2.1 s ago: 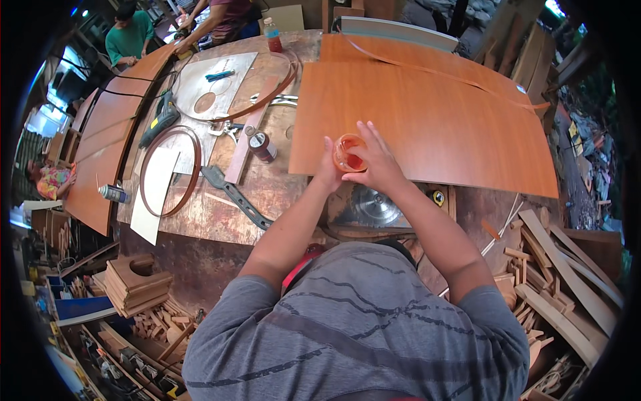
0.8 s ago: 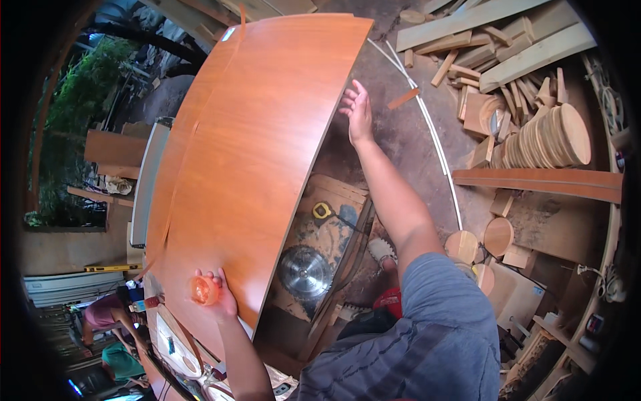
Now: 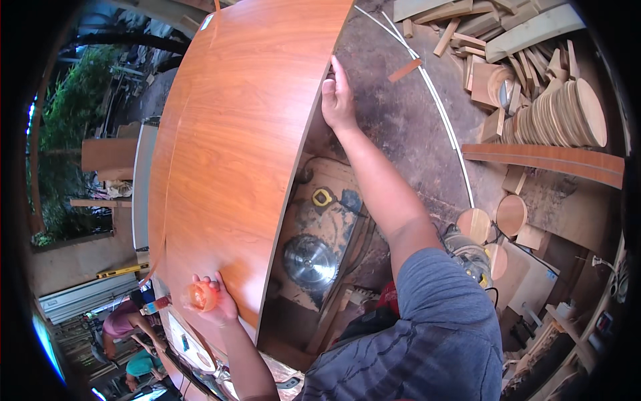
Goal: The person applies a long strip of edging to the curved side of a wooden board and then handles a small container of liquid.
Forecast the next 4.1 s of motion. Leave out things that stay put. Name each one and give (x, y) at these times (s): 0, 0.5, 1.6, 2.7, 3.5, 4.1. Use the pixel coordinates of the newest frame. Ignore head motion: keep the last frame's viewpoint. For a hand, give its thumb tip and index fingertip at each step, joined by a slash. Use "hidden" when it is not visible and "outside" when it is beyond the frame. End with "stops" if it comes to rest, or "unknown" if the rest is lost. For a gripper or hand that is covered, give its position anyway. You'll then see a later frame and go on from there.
small clear plastic cup of orange glue: (202, 296) (202, 296) (201, 297) (201, 294) (254, 270) (241, 324)
left hand: (187, 302)/(195, 273) (186, 301)/(195, 273) (185, 302)/(194, 276) (183, 303)/(193, 275) (210, 292)/(233, 240) (217, 341)/(217, 304)
right hand: (325, 80)/(336, 56) (335, 69)/(344, 49) (331, 71)/(340, 47) (322, 78)/(339, 50) (293, 310)/(243, 276) (267, 346)/(223, 332)

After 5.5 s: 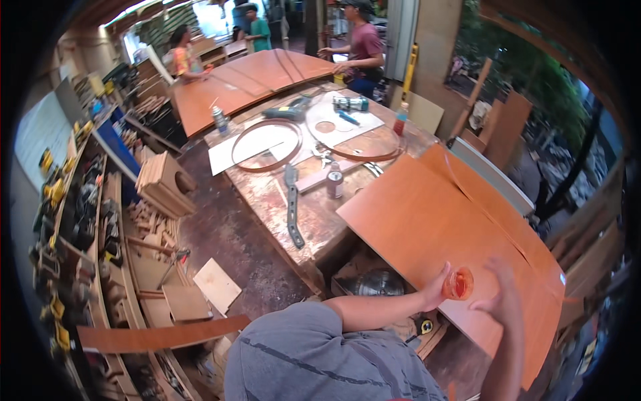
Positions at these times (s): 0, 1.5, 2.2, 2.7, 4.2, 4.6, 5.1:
small clear plastic cup of orange glue: (458, 284) (458, 269) (447, 256) (449, 252) (452, 253) stops
left hand: (445, 258)/(466, 269) (455, 248)/(466, 258) (451, 241)/(455, 248) (454, 235)/(459, 246) (458, 236)/(462, 247) stops
right hand: (469, 312)/(491, 261) (498, 377)/(510, 376) (513, 385)/(518, 383) (518, 393)/(523, 381) (521, 390)/(524, 377) (523, 387)/(525, 378) (522, 376)/(524, 375)

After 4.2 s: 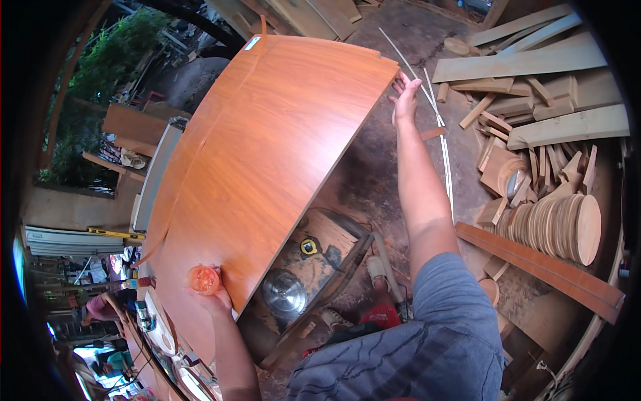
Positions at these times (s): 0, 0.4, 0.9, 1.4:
right hand: (420, 77)/(402, 70) (415, 78)/(402, 70) (390, 90)/(394, 78) (373, 124)/(378, 105)

